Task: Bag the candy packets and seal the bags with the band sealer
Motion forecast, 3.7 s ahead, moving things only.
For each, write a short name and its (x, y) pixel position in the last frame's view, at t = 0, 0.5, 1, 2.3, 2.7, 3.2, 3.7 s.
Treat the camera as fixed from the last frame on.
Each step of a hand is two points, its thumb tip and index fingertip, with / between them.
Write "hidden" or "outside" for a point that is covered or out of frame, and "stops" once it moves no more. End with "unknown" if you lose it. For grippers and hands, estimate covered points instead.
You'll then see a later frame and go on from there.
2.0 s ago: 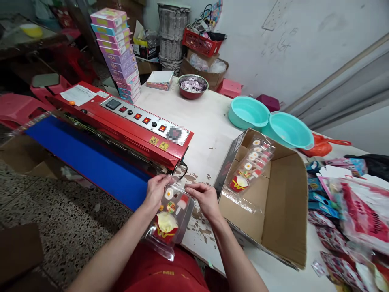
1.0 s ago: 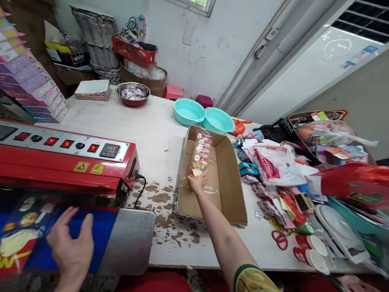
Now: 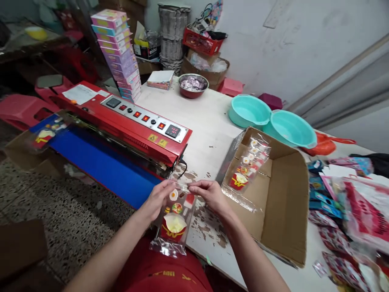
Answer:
clear bag of fries-shaped candy: (174, 220) (155, 205) (129, 185) (42, 136) (42, 136) hidden hidden
clear bag of fries-shaped candy: (241, 176) (241, 176) (245, 171) (177, 218) (173, 222) stops
left hand: (178, 188)/(179, 183) (167, 174)/(163, 174) (130, 162)/(121, 158) (184, 182)/(186, 184) (181, 192)/(182, 181) (178, 187)/(181, 179) (178, 190)/(179, 177)
right hand: (190, 187)/(189, 186) (178, 178)/(182, 174) (236, 170)/(257, 172) (197, 184)/(197, 187) (190, 186)/(192, 190) stops

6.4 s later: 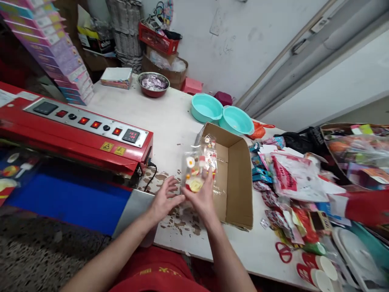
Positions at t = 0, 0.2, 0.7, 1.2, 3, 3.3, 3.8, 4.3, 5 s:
clear bag of fries-shaped candy: hidden (166, 202) (132, 222) (116, 230) outside outside hidden hidden hidden
clear bag of fries-shaped candy: (210, 162) (210, 162) (210, 162) (210, 162) (176, 187) (156, 219) (128, 229) (121, 233) (109, 217)
left hand: (179, 195)/(173, 178) (172, 192)/(170, 177) (147, 196)/(144, 192) (137, 179)/(136, 180) (179, 188)/(173, 173) (157, 212)/(161, 191) (144, 195)/(139, 184) (137, 183)/(138, 184) (122, 187)/(119, 184)

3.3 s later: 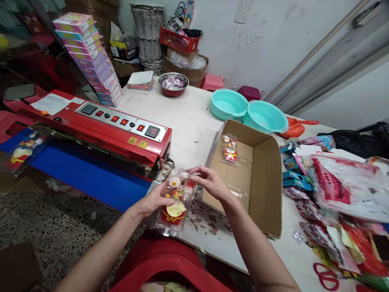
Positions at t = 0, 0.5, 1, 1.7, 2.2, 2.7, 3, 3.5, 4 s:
clear bag of fries-shaped candy: (175, 205) (152, 211) (146, 212) (136, 199) (111, 179) (84, 158) (65, 143) (65, 143) hidden
clear bag of fries-shaped candy: (230, 151) (230, 151) (230, 151) (230, 151) (228, 147) (233, 149) (207, 175) (176, 211) (145, 220)
left hand: (176, 202)/(180, 184) (164, 186)/(159, 176) (158, 174)/(159, 176) (145, 177)/(143, 175) unknown
right hand: (192, 177)/(191, 173) (172, 179)/(175, 182) (168, 182)/(170, 182) (159, 171)/(166, 168) (222, 153)/(233, 152) (227, 161)/(244, 156) (204, 196)/(229, 182) (197, 181)/(198, 183) (170, 187)/(173, 185)

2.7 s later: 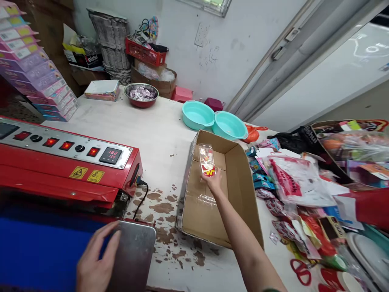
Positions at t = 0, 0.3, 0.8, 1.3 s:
clear bag of fries-shaped candy: (207, 162) (184, 201) (152, 261) (124, 288)
left hand: (116, 234)/(117, 224) (184, 221)/(174, 196) (145, 279)/(150, 244) (115, 232)/(118, 227)
right hand: (203, 174)/(218, 166) (183, 231)/(208, 206) (171, 220)/(173, 219) (134, 237)/(140, 230)

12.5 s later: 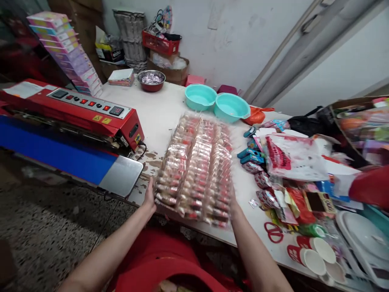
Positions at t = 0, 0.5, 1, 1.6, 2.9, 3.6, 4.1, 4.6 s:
cardboard box full of bagged candy: (198, 169) (197, 159) (197, 149) stops
clear bag of fries-shaped candy: hidden hidden hidden (139, 141) (92, 170) (93, 164) (58, 149) (58, 149)

